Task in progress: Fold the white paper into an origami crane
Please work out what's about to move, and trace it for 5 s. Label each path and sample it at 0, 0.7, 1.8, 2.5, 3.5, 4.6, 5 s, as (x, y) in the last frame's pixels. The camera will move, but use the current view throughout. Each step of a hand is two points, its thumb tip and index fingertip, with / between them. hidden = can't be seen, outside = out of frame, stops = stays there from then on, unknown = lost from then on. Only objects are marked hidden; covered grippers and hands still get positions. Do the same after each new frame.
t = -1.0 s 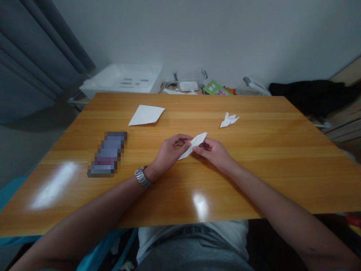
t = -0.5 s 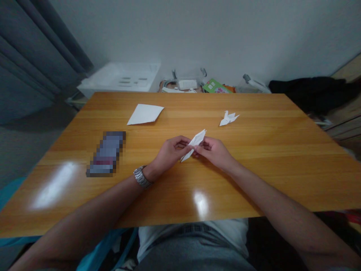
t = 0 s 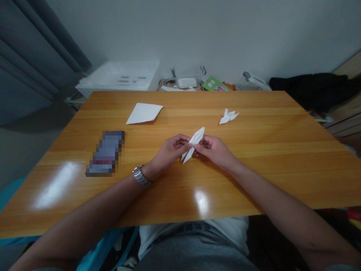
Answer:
right hand: (193, 146)/(193, 145) (195, 144)/(197, 149) (191, 149)/(193, 153) (196, 150)/(192, 147) (194, 151)/(193, 145) (194, 152)/(192, 150) (193, 150)/(190, 151)

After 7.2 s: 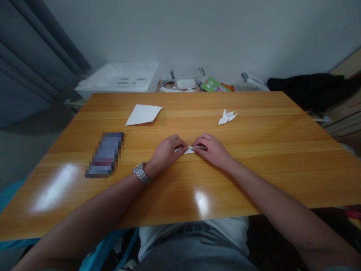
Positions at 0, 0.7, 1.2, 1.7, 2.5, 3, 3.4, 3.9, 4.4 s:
right hand: (193, 149)/(194, 149) (195, 148)/(195, 149) (197, 148)/(196, 149) (195, 144)/(196, 143) (194, 148)/(195, 147) (195, 148)/(196, 150) (198, 142)/(196, 145) (196, 147)/(195, 149) (199, 143)/(199, 145)

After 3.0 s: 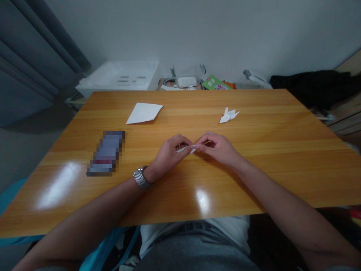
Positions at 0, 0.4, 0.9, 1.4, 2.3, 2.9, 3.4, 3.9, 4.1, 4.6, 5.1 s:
left hand: (193, 147)/(192, 148) (192, 145)/(190, 146) (193, 148)/(192, 149) (190, 147)/(190, 145) (187, 144)/(186, 144) (186, 143)/(188, 141) (188, 148)/(190, 147) (190, 149)/(190, 148) (190, 148)/(190, 149) (189, 149)/(190, 148) (191, 152)/(191, 151)
right hand: (196, 147)/(197, 148) (199, 141)/(197, 144) (197, 146)/(196, 148) (200, 141)/(200, 144) (201, 140)/(201, 142) (202, 142)/(202, 142) (200, 142)/(197, 142) (195, 147)/(196, 148) (195, 148)/(195, 148) stops

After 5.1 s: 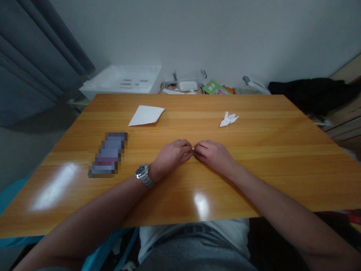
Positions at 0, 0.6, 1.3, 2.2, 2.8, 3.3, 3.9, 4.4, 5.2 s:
left hand: (192, 154)/(192, 154) (192, 154)/(191, 153) (192, 155)/(191, 155) (193, 152)/(192, 147) (191, 152)/(192, 146) (193, 149)/(193, 142) (194, 146)/(192, 145) (195, 147)/(193, 146) (193, 142)/(193, 146)
right hand: (196, 153)/(197, 153) (197, 154)/(194, 152) (199, 152)/(194, 152) (198, 149)/(199, 140) (193, 152)/(195, 142) (193, 151)/(194, 136) (195, 150)/(194, 149) stops

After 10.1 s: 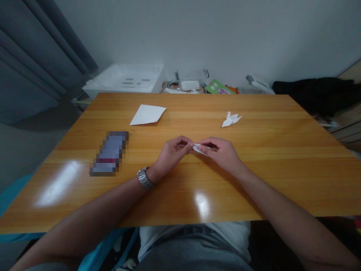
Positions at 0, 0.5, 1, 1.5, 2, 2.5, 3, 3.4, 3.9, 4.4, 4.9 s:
white paper folded into a narrow diamond: (199, 149) (197, 151) (197, 148) (197, 148) (199, 144) (196, 142) (198, 140) (197, 141) (195, 142) stops
left hand: (195, 145)/(192, 146) (195, 147)/(194, 149) (192, 143)/(190, 141) (188, 142)/(188, 139) (196, 161)/(200, 147) (197, 161)/(197, 144) (196, 159)/(197, 144) (195, 160)/(197, 144) (188, 159)/(188, 144) (185, 153)/(179, 148) (195, 160)/(198, 146)
right hand: (199, 147)/(198, 146) (200, 149)/(199, 150) (205, 146)/(203, 148) (202, 146)/(201, 149) (203, 141)/(202, 142) (197, 156)/(195, 139) (209, 145)/(205, 135) (203, 150)/(198, 137) (200, 156)/(195, 139) stops

